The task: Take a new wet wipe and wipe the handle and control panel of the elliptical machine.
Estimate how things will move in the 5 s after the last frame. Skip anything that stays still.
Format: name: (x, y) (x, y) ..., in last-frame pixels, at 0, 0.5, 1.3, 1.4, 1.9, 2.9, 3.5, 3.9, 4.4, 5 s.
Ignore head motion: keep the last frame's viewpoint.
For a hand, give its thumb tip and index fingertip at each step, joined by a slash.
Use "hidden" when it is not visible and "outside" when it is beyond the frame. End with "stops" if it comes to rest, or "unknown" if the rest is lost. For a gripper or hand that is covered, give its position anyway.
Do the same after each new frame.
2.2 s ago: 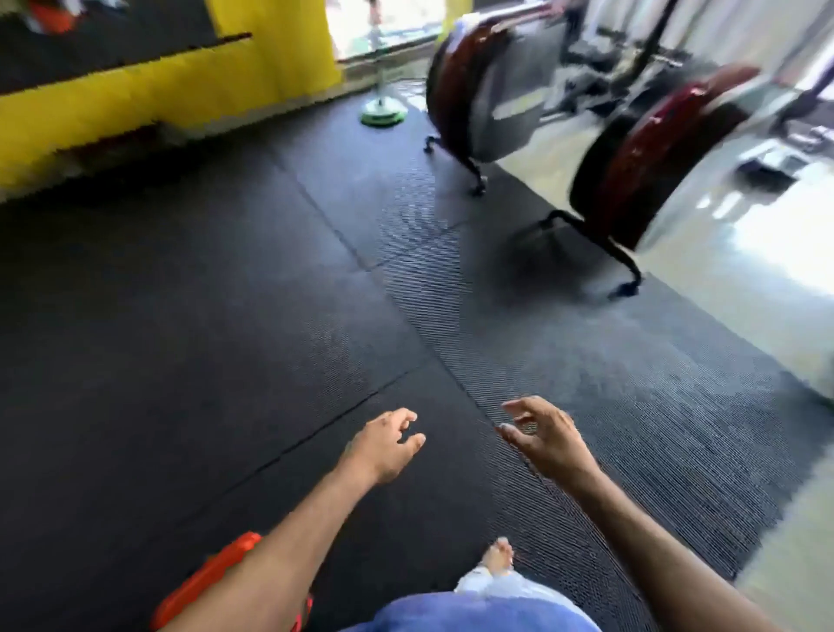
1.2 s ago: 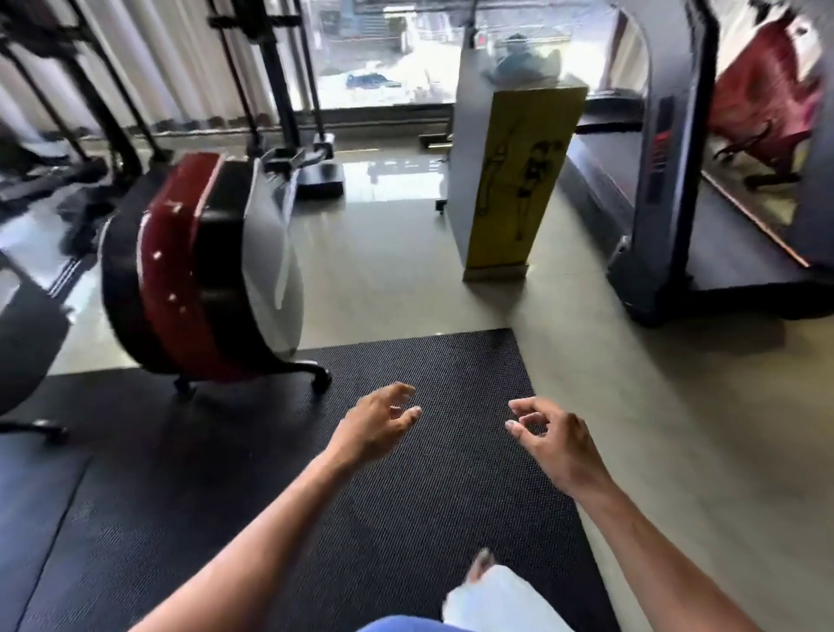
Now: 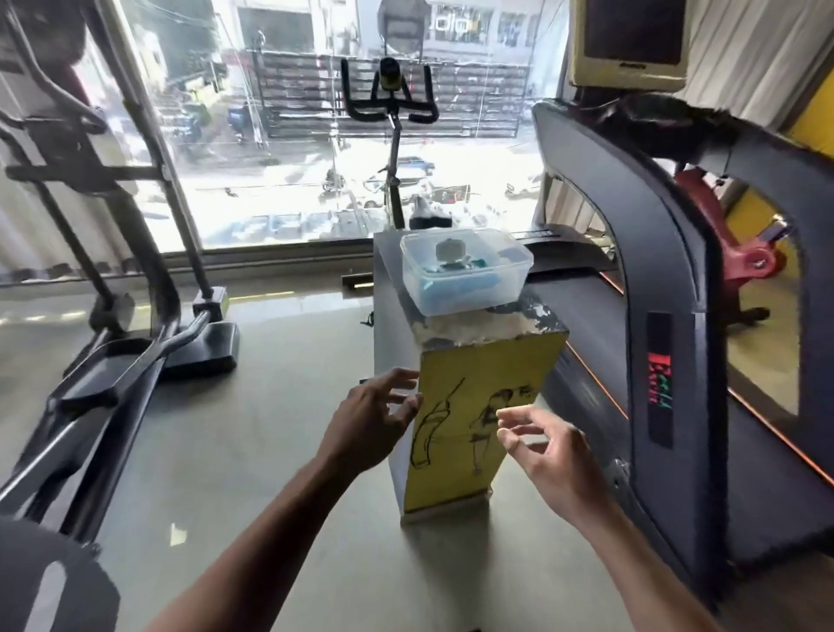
white wet wipe: hidden hidden hidden hidden (452, 254) (457, 221) (353, 202) (210, 190) (122, 113) (111, 37)
left hand: (420, 395)/(420, 377) (438, 250)/(439, 242) (439, 279)/(438, 278) (438, 280)/(439, 280) (448, 267)/(441, 267) (451, 215)/(448, 218) (341, 191)/(337, 177) (196, 179)/(183, 166) (88, 107)/(101, 104) (94, 35)/(85, 17)
right hand: (501, 435)/(495, 421) (472, 246)/(469, 244) (448, 267)/(450, 270) (449, 269)/(452, 272) (456, 253)/(461, 252) (465, 212)/(463, 211) (351, 182)/(351, 182) (208, 189)/(198, 174) (144, 107)/(116, 92) (115, 24)/(115, 27)

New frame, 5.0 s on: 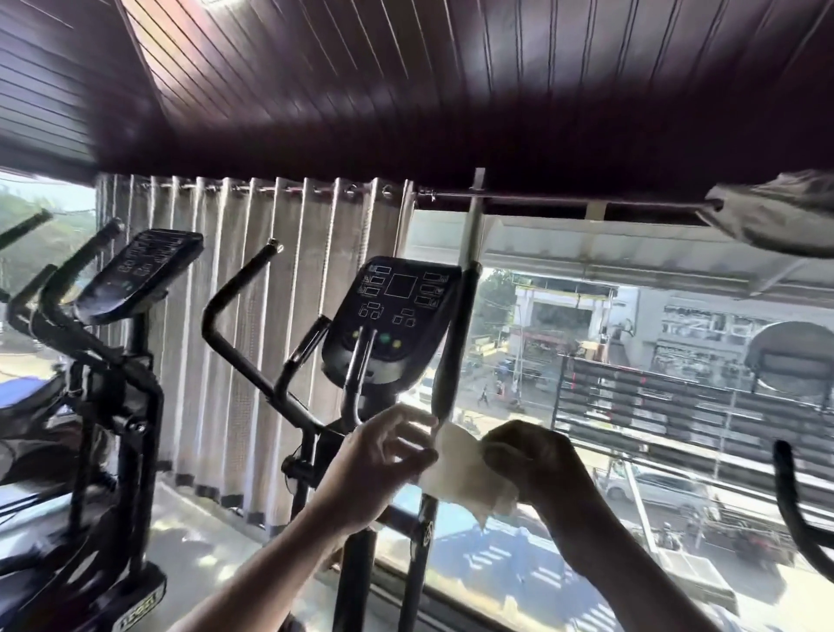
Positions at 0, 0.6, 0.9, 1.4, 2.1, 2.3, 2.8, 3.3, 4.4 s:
white wet wipe: (464, 474) (482, 296) (464, 268) (457, 275) (455, 284) (462, 272) (456, 356) (482, 298) (463, 286)
left hand: (436, 457)/(436, 429) (375, 352)/(364, 318) (373, 358)/(368, 327) stops
right hand: (486, 457)/(481, 457) (483, 300)/(479, 294) (473, 278)/(465, 273) (457, 296)/(465, 287) (463, 296)/(457, 293) (472, 276)/(461, 277) (462, 359)/(450, 349) (476, 291)/(472, 288) (478, 286)/(464, 285)

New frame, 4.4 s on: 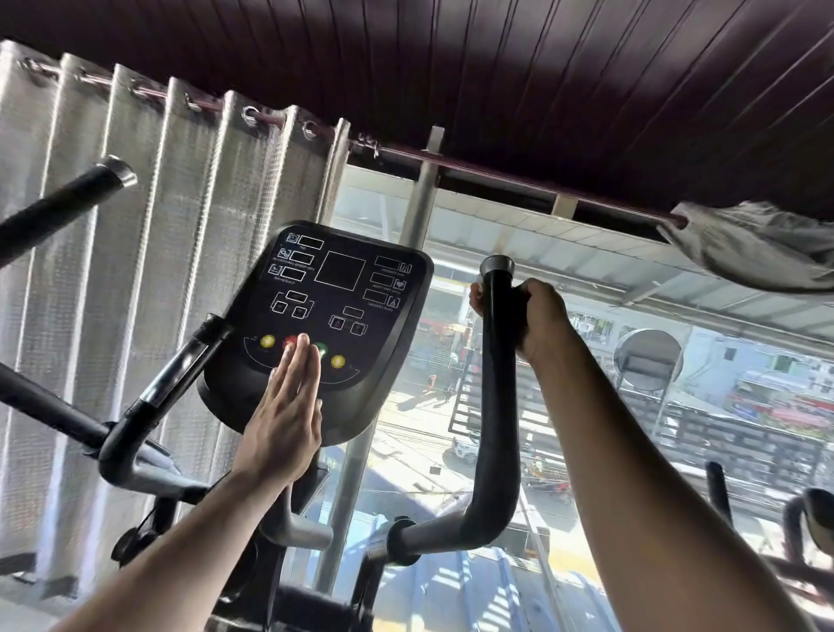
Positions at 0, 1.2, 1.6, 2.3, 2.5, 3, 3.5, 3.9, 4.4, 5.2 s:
white wet wipe: (480, 292) (503, 289) (474, 426) (479, 296) (477, 378) (489, 380) (480, 526) (478, 502) (452, 539) (458, 541)
right hand: (508, 294)/(481, 289) (508, 290)/(497, 285) (478, 417)/(466, 417) (497, 299)/(482, 305) (491, 409)/(474, 398) (494, 389)/(489, 375) (499, 538)/(491, 510) (482, 529)/(478, 515) (462, 554)/(458, 534) (452, 546)/(450, 531)

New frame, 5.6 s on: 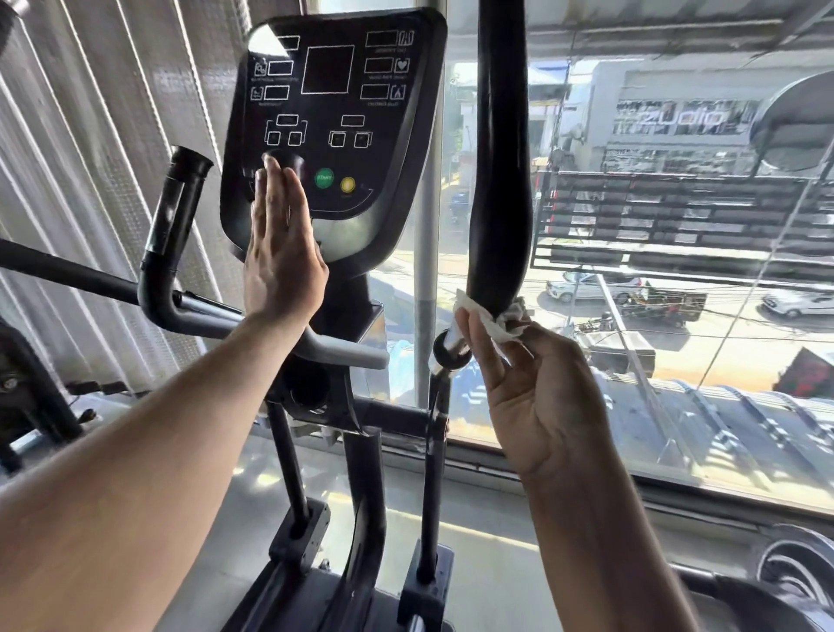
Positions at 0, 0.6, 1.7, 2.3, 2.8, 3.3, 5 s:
white wet wipe: (483, 321) (449, 352) (476, 344) (521, 320) (465, 192) (465, 133) hidden
left hand: (286, 231)/(274, 167) (288, 229)/(275, 168) (289, 233)/(276, 172) (289, 239)/(279, 171) (292, 254)/(279, 170) (304, 189)/(270, 126) unknown
right hand: (484, 331)/(484, 318) (449, 359)/(447, 349) (469, 356)/(457, 350) (534, 278)/(508, 269) (510, 206)/(485, 215) (495, 109)/(486, 130) unknown

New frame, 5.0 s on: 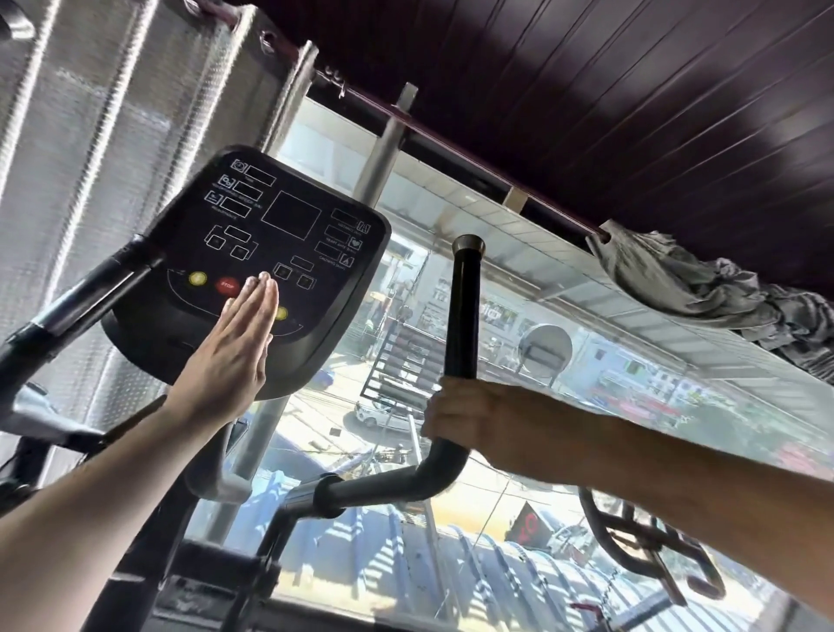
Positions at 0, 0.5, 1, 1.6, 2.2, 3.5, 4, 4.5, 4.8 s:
white wet wipe: hidden (454, 294) (447, 260) (452, 305) (445, 365) hidden (380, 469) (325, 478) (359, 476)

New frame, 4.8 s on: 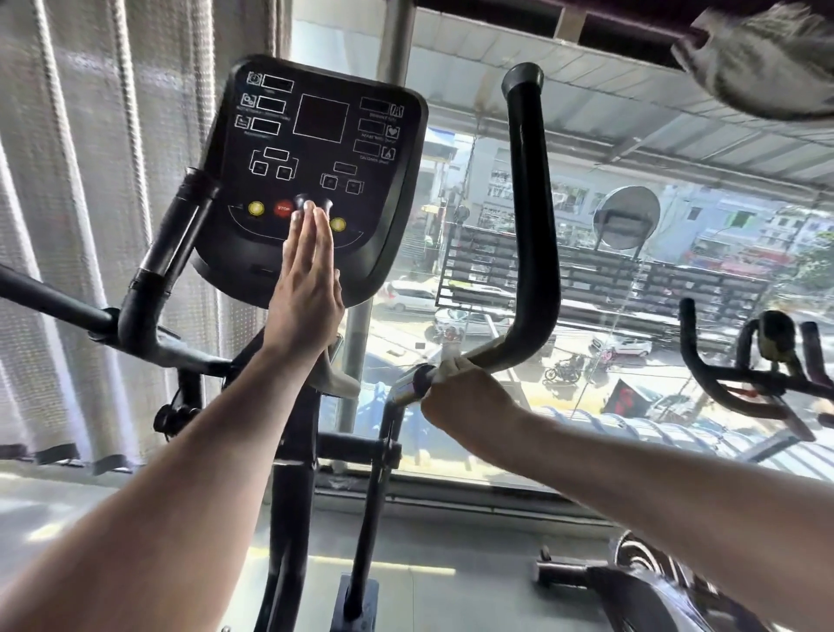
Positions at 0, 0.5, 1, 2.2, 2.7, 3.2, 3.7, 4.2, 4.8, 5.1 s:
white wet wipe: (450, 354) (458, 354) hidden (551, 311) (561, 235) (529, 139) (498, 114) (508, 266) (556, 200) (525, 297)
left hand: (324, 267)/(312, 213) (322, 273)/(310, 218) (318, 275)/(304, 226) (306, 279)/(302, 224) (313, 277)/(303, 222) (311, 278)/(302, 224) (306, 278)/(303, 226) (309, 279)/(302, 228) (318, 276)/(307, 232) (319, 276)/(310, 226)
right hand: (466, 409)/(462, 409) (460, 369)/(459, 364) (458, 372)/(462, 375) (545, 315)/(548, 302) (559, 239)/(562, 239) (518, 121)/(538, 120) (517, 138)/(523, 128) (527, 285)/(541, 279) (577, 199)/(561, 193) (535, 322)/(527, 306)

